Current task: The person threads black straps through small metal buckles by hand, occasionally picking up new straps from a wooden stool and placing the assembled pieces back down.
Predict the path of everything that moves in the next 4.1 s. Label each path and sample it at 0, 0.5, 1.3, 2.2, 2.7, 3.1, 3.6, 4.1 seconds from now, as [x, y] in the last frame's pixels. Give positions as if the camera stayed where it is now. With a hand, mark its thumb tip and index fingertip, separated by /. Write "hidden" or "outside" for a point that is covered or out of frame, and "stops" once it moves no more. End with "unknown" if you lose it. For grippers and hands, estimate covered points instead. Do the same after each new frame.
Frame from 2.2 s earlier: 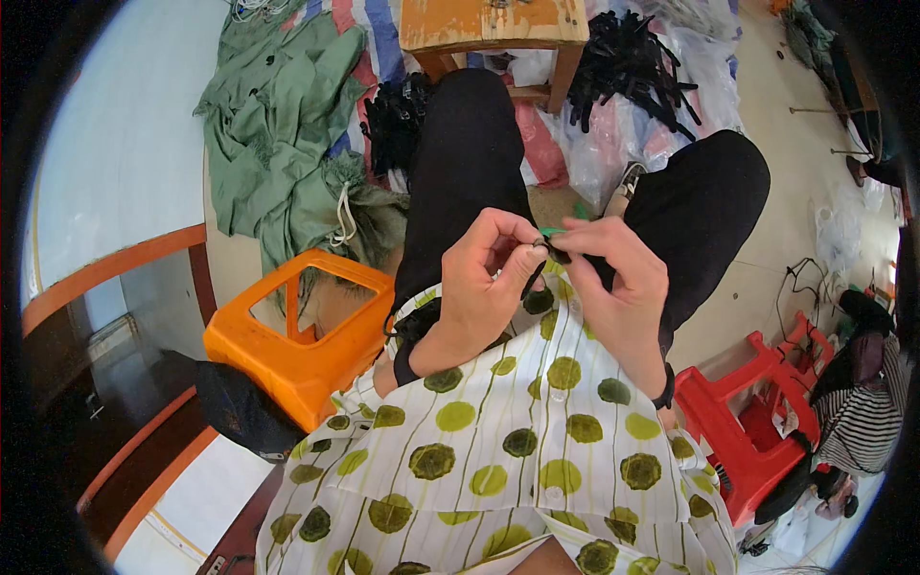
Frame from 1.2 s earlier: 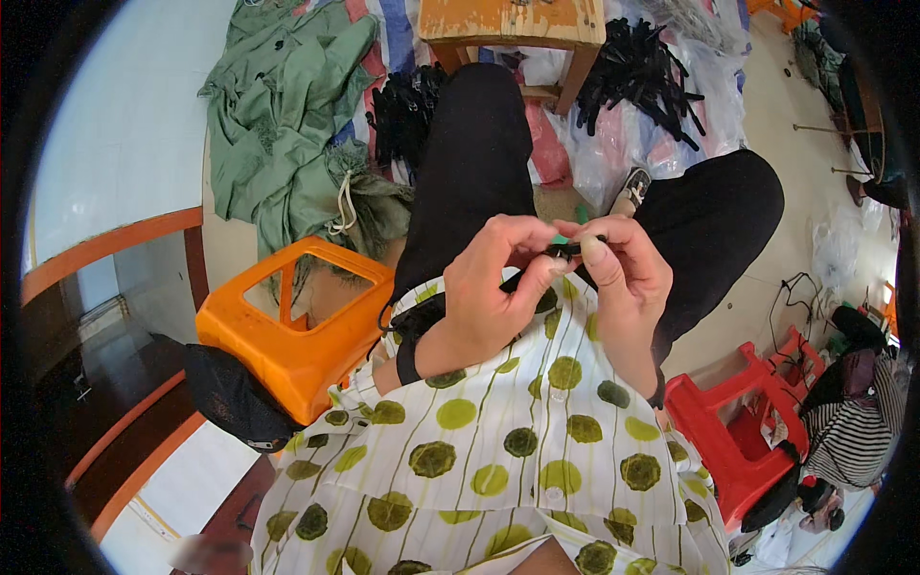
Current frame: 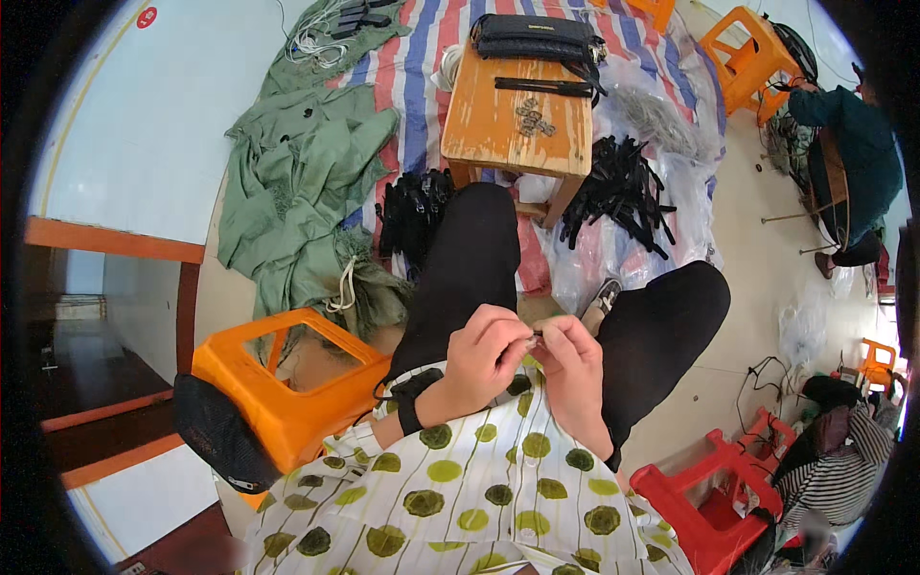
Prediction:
black strap: [536, 335] [542, 318] [550, 322] [559, 326] [542, 304] [542, 306] [546, 309] [549, 313]
left hand: [521, 336]/[521, 330] [524, 336]/[518, 313] [533, 340]/[520, 325] [533, 344]/[531, 347] [524, 328]/[533, 338] [527, 327]/[534, 338] [526, 334]/[530, 336] [522, 331]/[531, 317]
right hand: [549, 331]/[538, 330] [561, 319]/[562, 307] [569, 311]/[538, 320] [574, 302]/[572, 312] [557, 320]/[550, 318] [565, 311]/[557, 305] [555, 324]/[549, 328] [545, 329]/[539, 339]

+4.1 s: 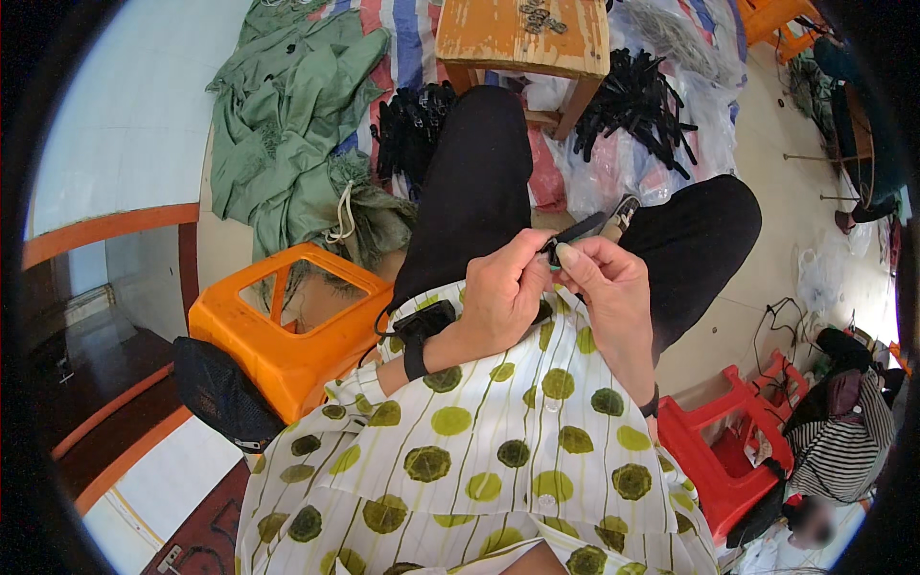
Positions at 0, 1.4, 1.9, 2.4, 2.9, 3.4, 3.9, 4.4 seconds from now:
black strap: [572, 233] [563, 236] [517, 265] [542, 225] [549, 241] [549, 236] [591, 213] [570, 220]
small metal buckle: [552, 254] [556, 247] hidden hidden hidden hidden [574, 220] [563, 224]
left hand: [541, 254]/[551, 237] [554, 260]/[550, 250] [541, 266]/[526, 271] [533, 221]/[531, 236] [539, 224]/[535, 249] [539, 228]/[544, 237] [564, 230]/[570, 230] [550, 231]/[539, 235]
right hand: [568, 251]/[560, 263] [594, 246]/[583, 246] [553, 244]/[542, 256] [565, 207]/[564, 218] [572, 216]/[554, 225] [572, 209]/[550, 219] [635, 196]/[602, 205] [581, 207]/[568, 219]

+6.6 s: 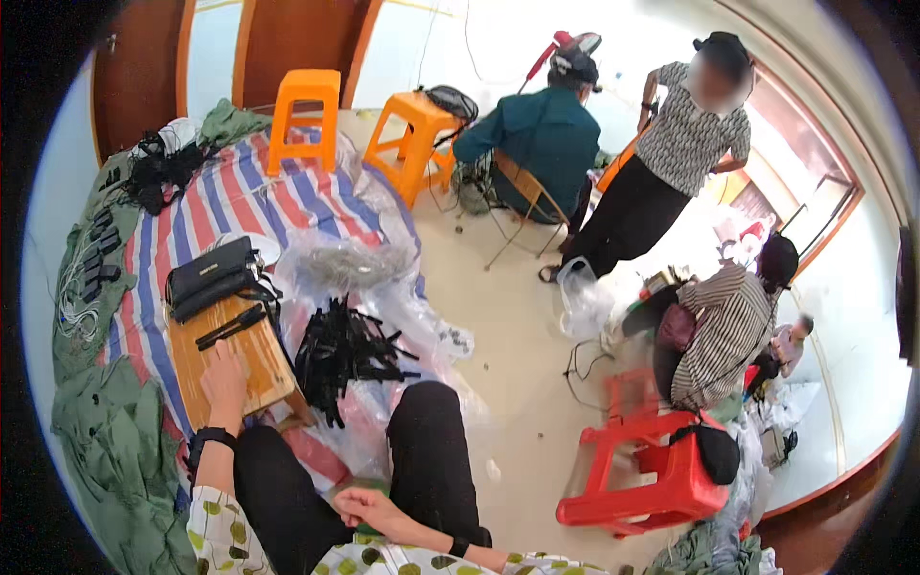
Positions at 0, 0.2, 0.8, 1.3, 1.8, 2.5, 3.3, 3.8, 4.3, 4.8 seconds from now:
handful of metal buckles: hidden hidden hidden [324, 468] hidden hidden [331, 493] hidden hidden hidden
black strap: [230, 325] [230, 325] [230, 325] [230, 325] [243, 317] [231, 356] [306, 467] [309, 485] [224, 341] [219, 336]
black strap: [233, 331] [233, 331] [233, 331] [233, 331] [247, 322] [234, 359] [310, 469] [315, 486] [229, 342] [223, 338]
left hand: [234, 356]/[222, 344] [228, 359]/[221, 354] [284, 408]/[286, 410] [278, 421]/[275, 416] [234, 321]/[231, 312] [236, 382]/[221, 366] [308, 487]/[302, 481] [319, 506]/[317, 496] [232, 355]/[220, 352] [225, 353]/[215, 347]
right hand: [339, 501]/[334, 508] [337, 502]/[334, 508] [316, 421]/[290, 429] [318, 444]/[302, 447] [298, 496]/[294, 513] [291, 504]/[286, 517] [317, 461]/[309, 479] [320, 481]/[328, 493] [338, 508]/[332, 522] [338, 510]/[333, 525]

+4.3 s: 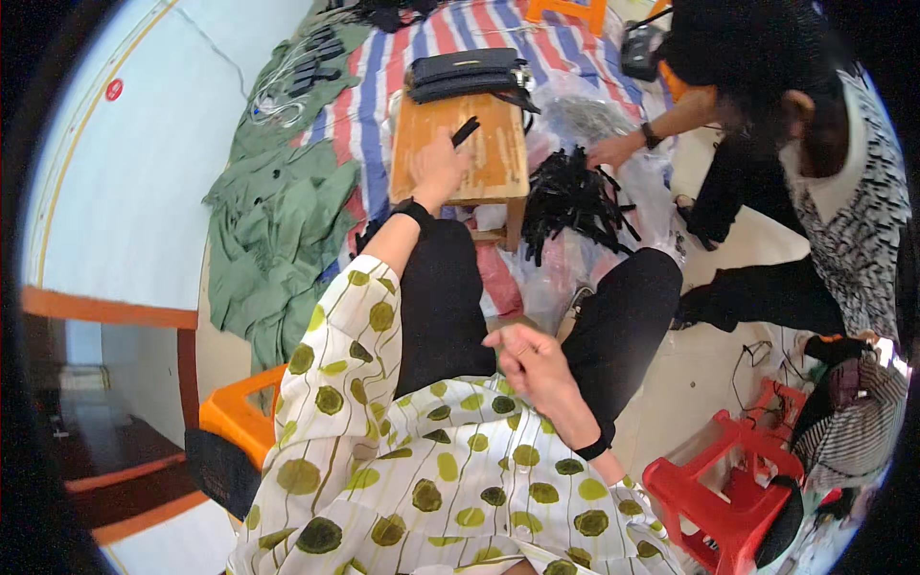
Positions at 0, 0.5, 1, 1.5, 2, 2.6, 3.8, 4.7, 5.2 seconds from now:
black strap: [463, 131] [458, 126] [472, 130] [465, 202] [494, 311] [505, 314] [451, 170] [488, 306] [457, 320]
black strap: [467, 134] [462, 129] [475, 133] [469, 206] [504, 313] [512, 319] [472, 179] [454, 157] [454, 157]
left hand: [465, 148]/[452, 142] [457, 145]/[446, 138] [466, 154]/[452, 143] [476, 235]/[477, 231] [501, 336]/[496, 326] [510, 332]/[500, 318] [463, 187]/[468, 185] [492, 323]/[494, 313] [472, 333]/[471, 324]
right hand: [508, 332]/[489, 344] [505, 334]/[487, 348] [498, 333]/[481, 344] [533, 312]/[511, 322] [529, 326]/[510, 337] [526, 329]/[513, 342] [538, 327]/[537, 342] [504, 317]/[496, 332] [489, 332]/[482, 351]

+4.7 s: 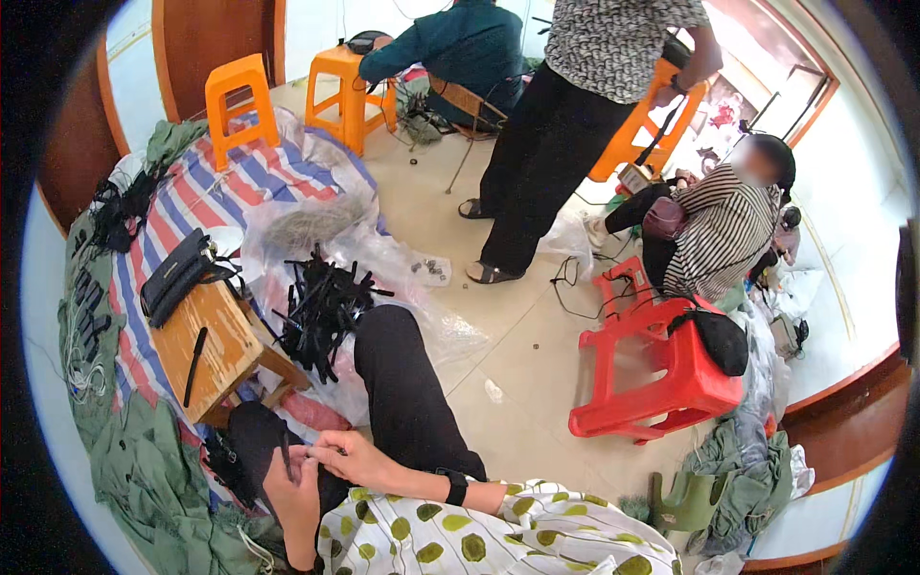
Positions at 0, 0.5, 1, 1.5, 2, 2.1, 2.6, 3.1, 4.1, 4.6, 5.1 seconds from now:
black strap: [286, 454] [278, 479] [287, 472] [294, 469] [288, 447] [288, 477] [295, 438] [303, 457] [343, 461] [338, 464] [335, 471]
small metal buckle: hidden hidden hidden hidden hidden hidden hidden hidden [362, 430] [349, 430] [336, 431]
left hand: [307, 461]/[303, 453] [303, 478]/[297, 473] [309, 466]/[305, 459] [305, 470]/[304, 464] [302, 463]/[312, 453] [305, 473]/[308, 466] [315, 451]/[316, 444] [298, 465]/[324, 457] [340, 482]/[338, 457] stops
right hand: [310, 451]/[318, 464] [313, 469]/[324, 484] [319, 460]/[320, 470] [320, 468]/[324, 469] [338, 438]/[338, 447] [321, 457]/[326, 463] [328, 429]/[335, 437] [540, 209]/[541, 214] [369, 426]/[372, 435] [337, 434]/[339, 442] [343, 419]/[342, 429]

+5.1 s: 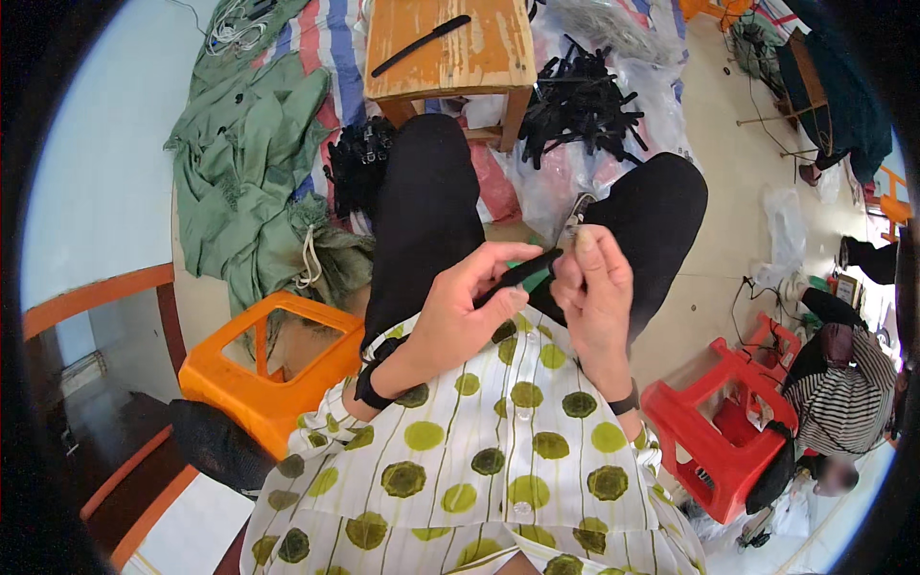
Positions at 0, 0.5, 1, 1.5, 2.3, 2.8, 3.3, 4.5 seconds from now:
black strap: [520, 273] [524, 260] [527, 258] [526, 261] [515, 274] [513, 267] [513, 261] [436, 197]
small metal buckle: [566, 237] [545, 246] [549, 252] [543, 253] [520, 271] [518, 261] [506, 263] [435, 199]
left hand: [517, 293]/[530, 254] [514, 284]/[528, 237] [511, 281]/[526, 246] [506, 278]/[519, 255] [506, 286]/[513, 261] [508, 275]/[516, 253] [496, 268]/[503, 252] [446, 210]/[420, 184]
right hand: [589, 235]/[573, 241] [560, 248]/[551, 256] [565, 249]/[555, 259] [558, 252]/[552, 257] [533, 270]/[530, 280] [540, 269]/[531, 277] [530, 278]/[526, 277] [500, 168]/[500, 169]

